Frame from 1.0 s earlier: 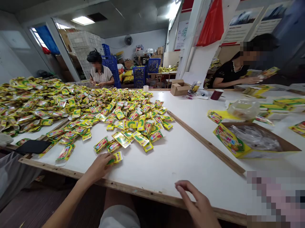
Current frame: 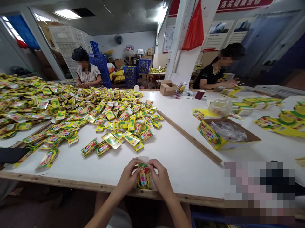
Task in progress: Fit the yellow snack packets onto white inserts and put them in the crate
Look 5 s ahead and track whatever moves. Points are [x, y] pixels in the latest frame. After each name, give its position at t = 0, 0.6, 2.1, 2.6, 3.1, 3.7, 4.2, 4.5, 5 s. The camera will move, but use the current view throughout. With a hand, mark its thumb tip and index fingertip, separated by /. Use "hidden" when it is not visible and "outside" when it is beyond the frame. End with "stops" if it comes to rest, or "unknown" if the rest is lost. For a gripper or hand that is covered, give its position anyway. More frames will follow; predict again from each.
yellow snack packet: [143, 175] [144, 177] [147, 176] [155, 179] hidden hidden hidden hidden hidden
yellow snack packet: [90, 148] [90, 148] [90, 148] [90, 148] [92, 147] [138, 170] [142, 176] stops
left hand: [142, 169]/[144, 165] [144, 164]/[144, 163] [146, 170]/[146, 164] [139, 168]/[141, 162] [93, 148]/[89, 141] [139, 169]/[133, 156] [138, 164]/[139, 161] [139, 167]/[141, 165] [141, 169]/[143, 167]
right hand: [149, 165]/[146, 165] [148, 163]/[147, 164] [153, 168]/[154, 168] [163, 174]/[159, 174] [182, 190]/[180, 189] [145, 170]/[145, 162] [146, 163]/[143, 162] [145, 167]/[142, 167] [143, 167]/[141, 167]

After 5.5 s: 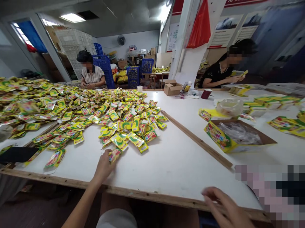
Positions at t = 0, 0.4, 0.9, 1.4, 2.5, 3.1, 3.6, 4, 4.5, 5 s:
yellow snack packet: [114, 155] [144, 168] [150, 179] [151, 181] hidden hidden hidden hidden hidden hidden
yellow snack packet: [119, 142] [119, 142] [119, 142] [119, 142] [123, 144] [152, 179] [152, 179] [151, 178] [151, 178] [153, 180]
left hand: [118, 158]/[114, 152] [148, 177]/[140, 158] [150, 168]/[149, 160] [149, 168]/[150, 166] [119, 146]/[125, 142] [148, 170]/[148, 163] [149, 171]/[150, 165] [149, 167]/[149, 164] [148, 168]/[149, 166] [150, 173]/[153, 166]
right hand: [202, 196]/[202, 196] [151, 167]/[152, 161] [155, 167]/[153, 166] [152, 167]/[151, 168] unknown

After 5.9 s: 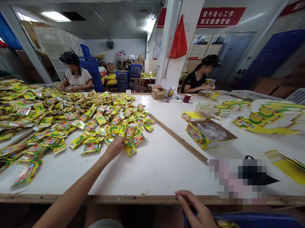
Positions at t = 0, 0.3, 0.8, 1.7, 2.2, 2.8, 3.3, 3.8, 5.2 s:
yellow snack packet: [125, 142] [136, 177] [134, 181] [134, 182] hidden hidden hidden hidden hidden
yellow snack packet: [130, 149] [130, 149] [130, 149] [130, 149] [130, 153] [143, 176] [148, 182] [150, 184] hidden
left hand: [124, 145]/[127, 139] [134, 172]/[132, 162] [133, 173]/[133, 168] [133, 174]/[135, 173] [126, 161]/[129, 150] [134, 172]/[130, 161] [143, 176]/[145, 173] [143, 175]/[147, 172] [125, 143]/[122, 137]
right hand: [180, 198]/[177, 196] [146, 176]/[145, 167] [139, 169]/[136, 171] [136, 171]/[134, 173] [192, 201]/[189, 195] [144, 174]/[146, 165] [150, 175]/[146, 171] [148, 175]/[145, 173] [169, 193]/[168, 201]

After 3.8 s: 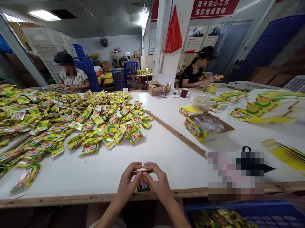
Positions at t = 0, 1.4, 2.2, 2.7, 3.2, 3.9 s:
yellow snack packet: [119, 135] [121, 137] [137, 178] [136, 180] [136, 180] hidden
yellow snack packet: [127, 132] [127, 132] [127, 132] [127, 132] [127, 132] [146, 158]
left hand: [141, 172]/[144, 168] [123, 141]/[119, 136] [136, 170]/[136, 166] [135, 168]/[136, 168] [135, 172]/[137, 171] [142, 154]/[141, 155]
right hand: [146, 171]/[143, 169] [166, 187]/[166, 195] [142, 164]/[140, 166] [139, 167]/[137, 167] [139, 170]/[137, 171] [164, 174]/[162, 172]

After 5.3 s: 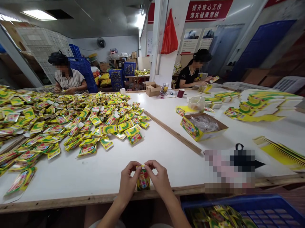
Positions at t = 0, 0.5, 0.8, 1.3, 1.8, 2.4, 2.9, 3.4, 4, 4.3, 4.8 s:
yellow snack packet: [106, 143] [106, 143] [108, 145] [109, 142] [137, 177] [136, 176] [137, 179] [137, 178] [136, 176] [136, 177] [138, 179]
left hand: [141, 167]/[142, 168] [138, 168]/[141, 167] [107, 150]/[114, 145] [113, 147]/[116, 140] [135, 166]/[131, 160] [135, 171]/[137, 168] [136, 170]/[138, 169] [137, 166]/[137, 167] [137, 167]/[137, 167] [136, 169]/[137, 168] [137, 172]/[137, 166]
right hand: [146, 165]/[145, 167] [154, 170]/[152, 172] [204, 193]/[205, 190] [153, 180]/[152, 185] [141, 169]/[143, 163] [141, 166]/[140, 168] [140, 170]/[138, 169] [141, 165]/[140, 167] [141, 166]/[139, 168] [141, 167]/[140, 169] [146, 172]/[143, 171]

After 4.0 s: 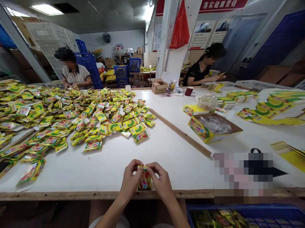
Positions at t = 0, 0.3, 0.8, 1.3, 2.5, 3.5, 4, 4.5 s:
yellow snack packet: [93, 146] [93, 146] [93, 146] [102, 149] [140, 177] [139, 180] [200, 200] hidden
left hand: [143, 166]/[143, 166] [142, 168]/[143, 168] [143, 172]/[143, 166] [104, 152]/[99, 145] [138, 168]/[137, 159] [138, 169]/[140, 169] [121, 148]/[119, 142] [115, 136]/[114, 134]
right hand: [147, 166]/[146, 167] [148, 167]/[146, 168] [153, 173]/[150, 171] [184, 191]/[183, 191] [146, 165]/[144, 159] [143, 168]/[141, 169] [194, 186]/[191, 183] unknown

